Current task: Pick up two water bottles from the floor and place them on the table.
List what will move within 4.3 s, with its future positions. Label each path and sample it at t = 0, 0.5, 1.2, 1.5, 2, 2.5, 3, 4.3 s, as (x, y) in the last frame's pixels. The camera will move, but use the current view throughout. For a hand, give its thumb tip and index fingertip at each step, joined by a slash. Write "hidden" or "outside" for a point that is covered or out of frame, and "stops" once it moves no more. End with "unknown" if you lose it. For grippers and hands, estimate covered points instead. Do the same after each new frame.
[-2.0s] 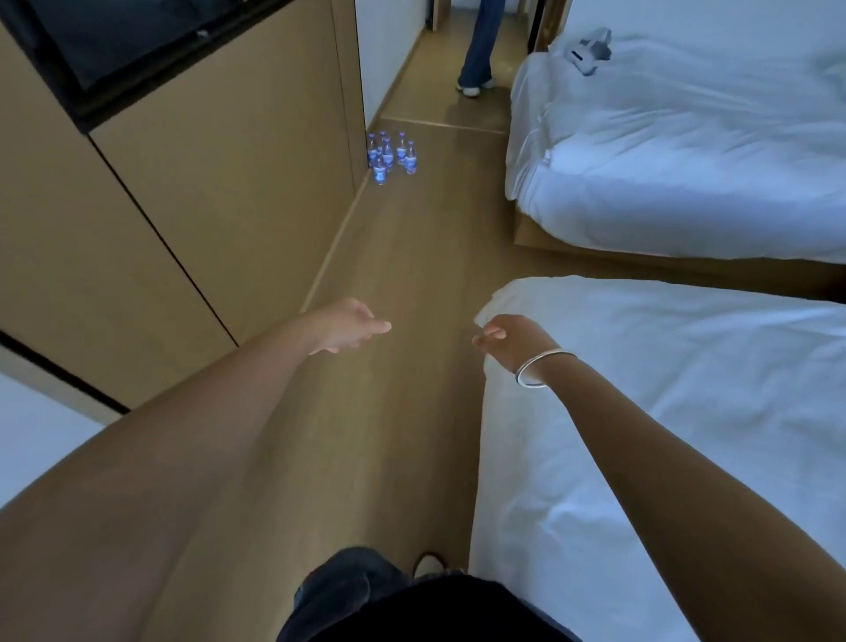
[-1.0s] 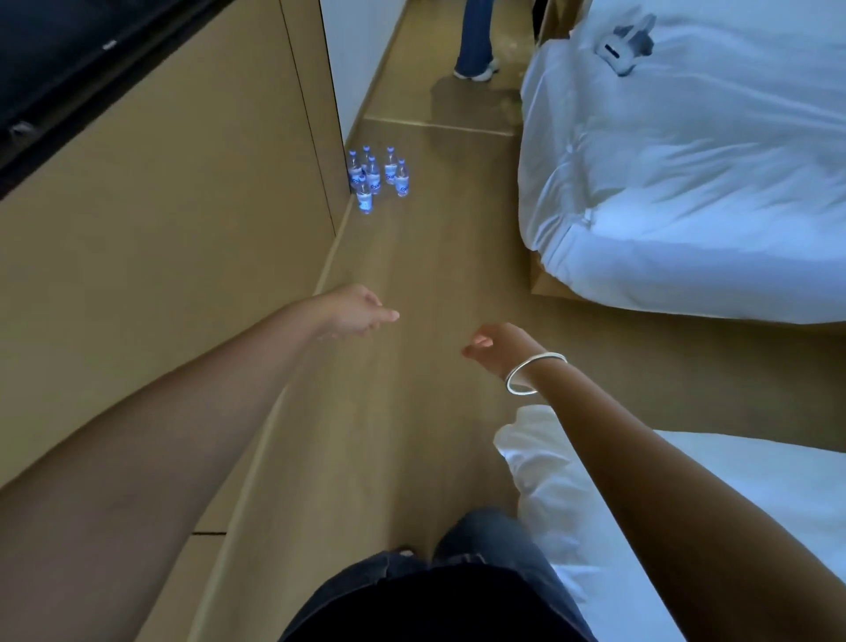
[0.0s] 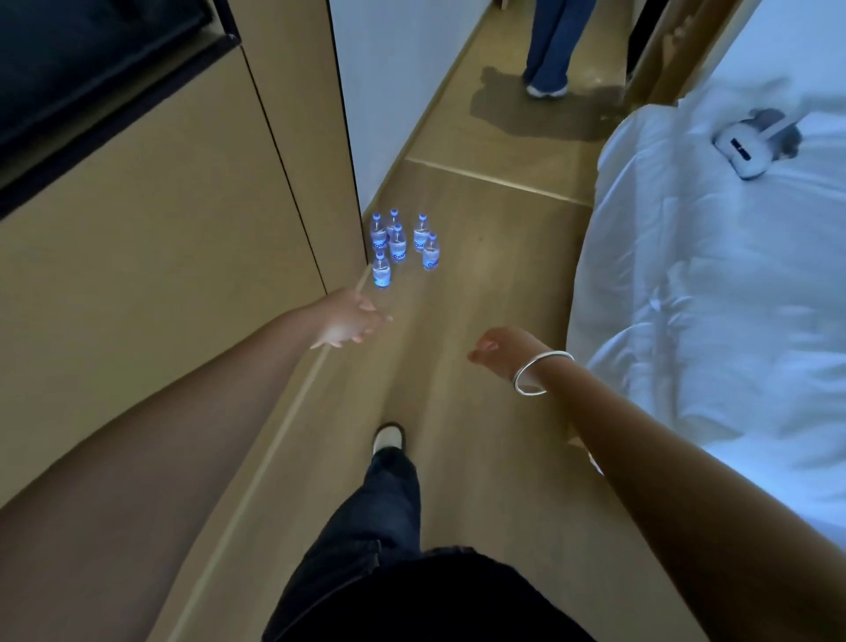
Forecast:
clear water bottle with blue cap: (381, 269) (381, 269) (381, 269) (381, 269) (381, 270) (391, 256) (392, 169) (227, 354)
clear water bottle with blue cap: (431, 253) (431, 253) (431, 253) (431, 253) (428, 250) (424, 245) (421, 162) (205, 257)
left hand: (393, 316)/(382, 322) (406, 198)/(397, 210) (406, 209)/(401, 212) (401, 253)/(392, 249) (391, 266)/(382, 263) (403, 252)/(391, 249) (409, 164)/(392, 160) (241, 278)/(183, 338)
right hand: (468, 353)/(478, 357) (457, 232)/(463, 239) (452, 233)/(455, 238) (432, 253)/(438, 253) (420, 252)/(427, 242) (418, 248)/(422, 237) (414, 169)/(415, 154) (218, 284)/(166, 267)

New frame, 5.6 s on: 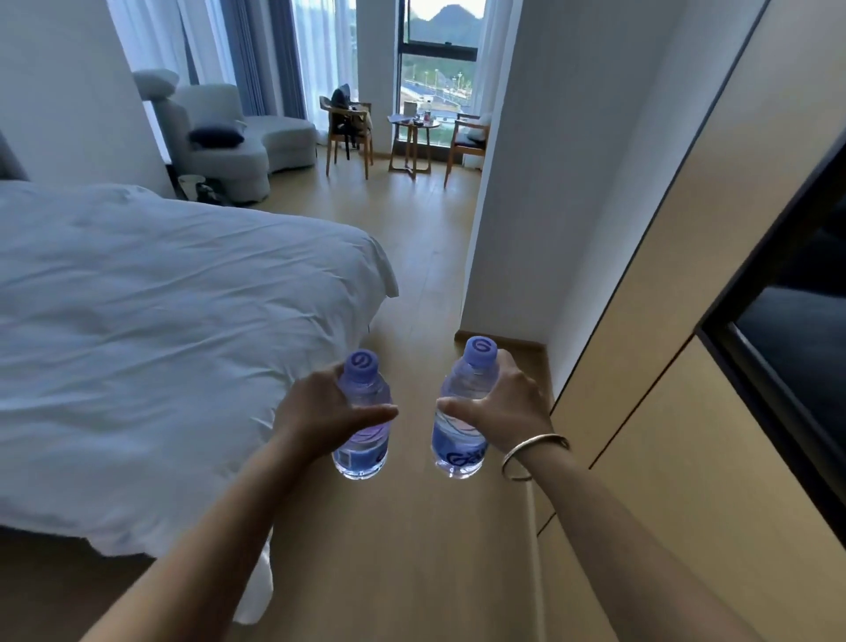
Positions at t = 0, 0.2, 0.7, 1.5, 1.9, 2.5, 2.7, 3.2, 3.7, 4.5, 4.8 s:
clear water bottle with blue cap: (362, 417) (363, 401) (371, 279) (422, 202) (426, 187) (408, 164) (407, 162) (422, 142) (429, 136) (440, 125) (457, 122)
clear water bottle with blue cap: (467, 408) (441, 368) (418, 261) (456, 190) (456, 182) (434, 151) (434, 147) (445, 128) (449, 122) (459, 116) (475, 114)
left hand: (395, 408)/(368, 389) (397, 376)/(369, 364) (394, 256)/(373, 248) (442, 177)/(426, 176) (443, 162)/(430, 164) (420, 146)/(411, 141) (419, 143)/(411, 140) (432, 127)/(426, 123) (437, 121)/(432, 119) (446, 110)/(443, 110) (463, 109)/(461, 107)
right hand: (434, 399)/(471, 364) (415, 359)/(446, 329) (399, 251)/(422, 242) (442, 187)/(454, 178) (445, 179)/(455, 173) (425, 149)/(434, 143) (426, 145)/(434, 139) (438, 126)/(444, 123) (443, 123)/(448, 116) (455, 114)/(460, 112) (470, 111)/(476, 111)

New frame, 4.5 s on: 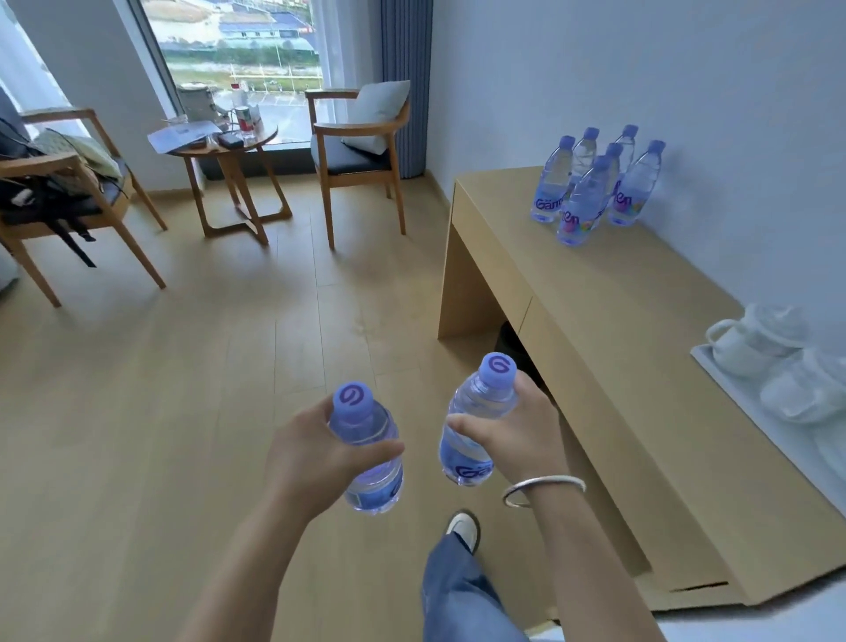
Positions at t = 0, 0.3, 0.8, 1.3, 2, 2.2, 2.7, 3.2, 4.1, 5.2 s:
clear water bottle with blue cap: (366, 449) (418, 338) (494, 276) (527, 226) (544, 225) (540, 225) (539, 231) (539, 231) hidden hidden
clear water bottle with blue cap: (477, 420) (503, 311) (572, 250) (579, 220) (578, 212) (578, 213) (579, 226) (579, 226) hidden hidden
left hand: (403, 446)/(374, 419) (455, 319)/(434, 300) (526, 251)/(516, 235) (551, 197)/(543, 191) (556, 193)/(555, 191) (550, 195)/(553, 190) (530, 219)/(528, 211) (579, 334)/(599, 327) outside unknown
right hand: (451, 417)/(474, 394) (482, 304)/(503, 291) (554, 241)/(575, 230) (565, 212)/(585, 203) (566, 212)/(586, 196) (563, 211)/(590, 197) (551, 251)/(570, 259) (581, 381)/(604, 400) outside unknown

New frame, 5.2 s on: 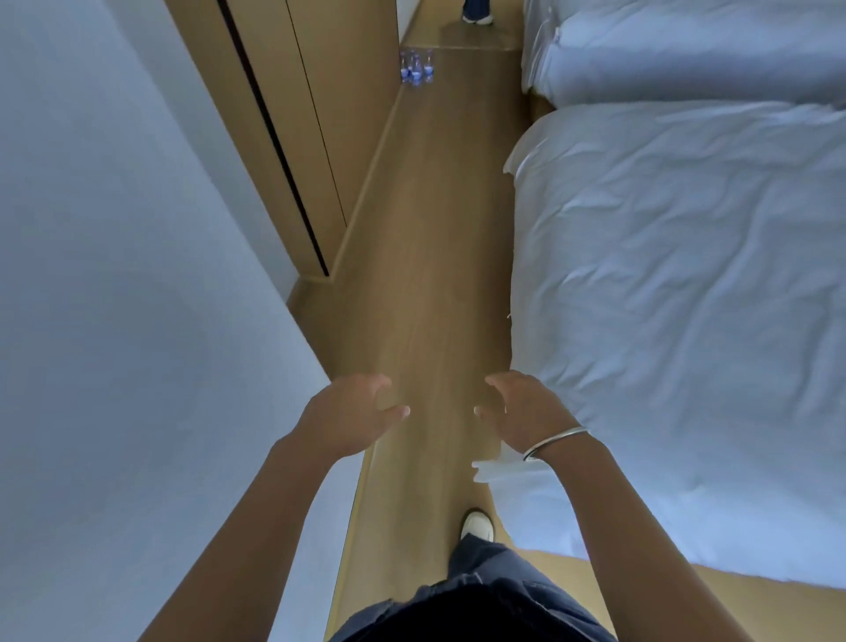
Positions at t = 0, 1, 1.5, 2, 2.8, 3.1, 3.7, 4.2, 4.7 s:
left hand: (404, 400)/(386, 374) (407, 129)/(400, 128) (434, 86)/(426, 86) (468, 40)/(459, 41) outside outside outside outside outside
right hand: (478, 401)/(487, 378) (462, 147)/(470, 150) (477, 101)/(483, 104) (506, 48)/(509, 51) outside outside outside outside outside

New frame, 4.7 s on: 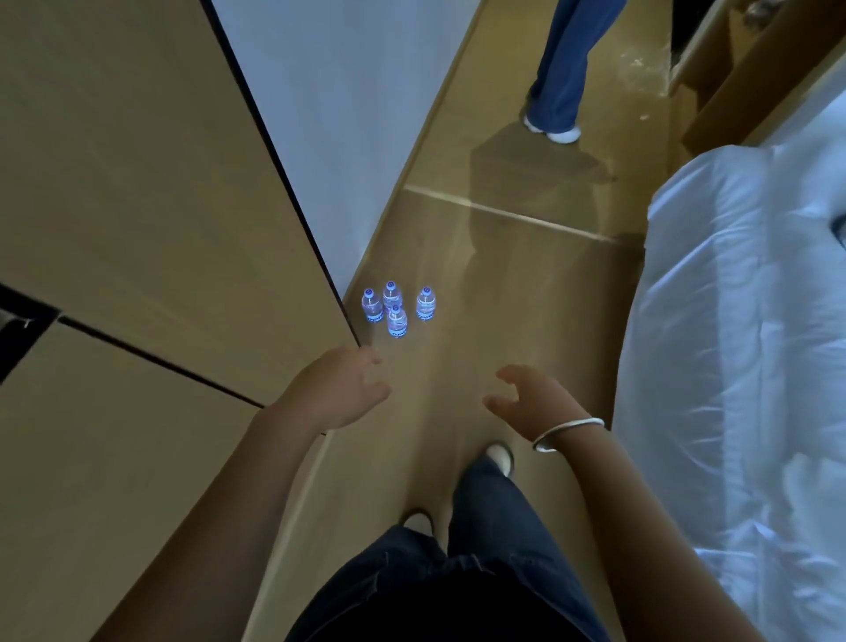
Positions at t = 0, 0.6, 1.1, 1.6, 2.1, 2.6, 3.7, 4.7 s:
clear water bottle with blue cap: (397, 320) (397, 320) (397, 320) (397, 320) (399, 324) (390, 303) outside hidden
clear water bottle with blue cap: (426, 304) (426, 304) (426, 304) (426, 304) (431, 313) (412, 284) (363, 623) hidden
left hand: (388, 382)/(382, 352) (420, 241)/(407, 227) (404, 313)/(385, 305) (410, 329)/(390, 317) (409, 326)/(396, 315) (407, 296)/(392, 300) outside unknown
right hand: (483, 393)/(494, 365) (459, 252)/(462, 246) (432, 304)/(439, 302) (419, 311)/(438, 290) (423, 316)/(429, 301) (407, 294)/(407, 274) outside/(343, 640) unknown

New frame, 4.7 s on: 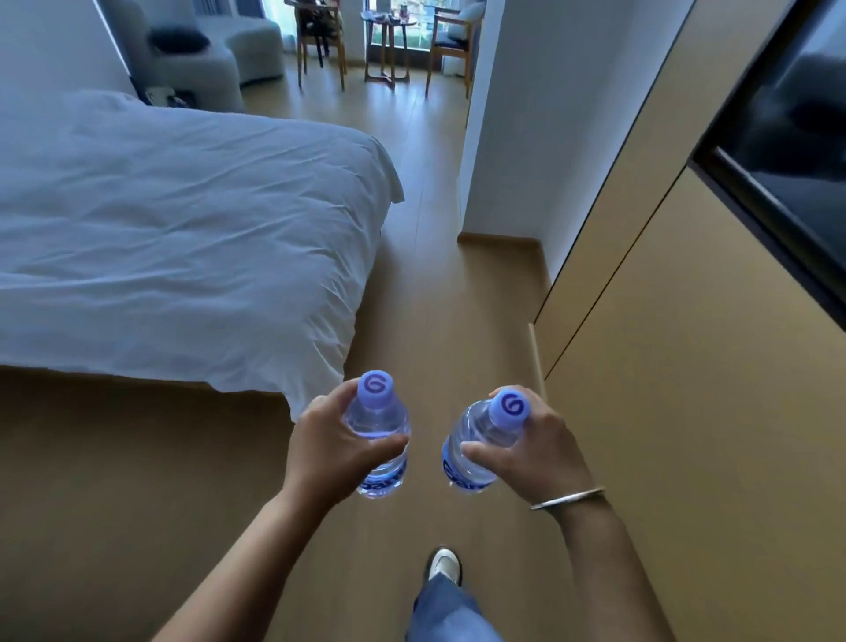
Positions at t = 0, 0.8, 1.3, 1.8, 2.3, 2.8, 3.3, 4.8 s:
clear water bottle with blue cap: (378, 434) (440, 233) (407, 128) (410, 101) (431, 63) (411, 40) (393, 26) outside
clear water bottle with blue cap: (482, 441) (499, 259) (450, 149) (442, 113) (455, 68) (435, 49) (416, 37) outside
left hand: (409, 440)/(393, 391) (453, 258)/(437, 229) (417, 164)/(411, 129) (419, 123)/(411, 110) (438, 84)/(431, 72) (418, 62)/(413, 48) (399, 44)/(395, 36) (408, 6)/outside
right hand: (467, 447)/(486, 412) (484, 273)/(494, 248) (440, 163)/(450, 145) (434, 124)/(442, 112) (447, 80)/(451, 69) (430, 62)/(434, 49) (413, 48)/(416, 38) (416, 8)/outside

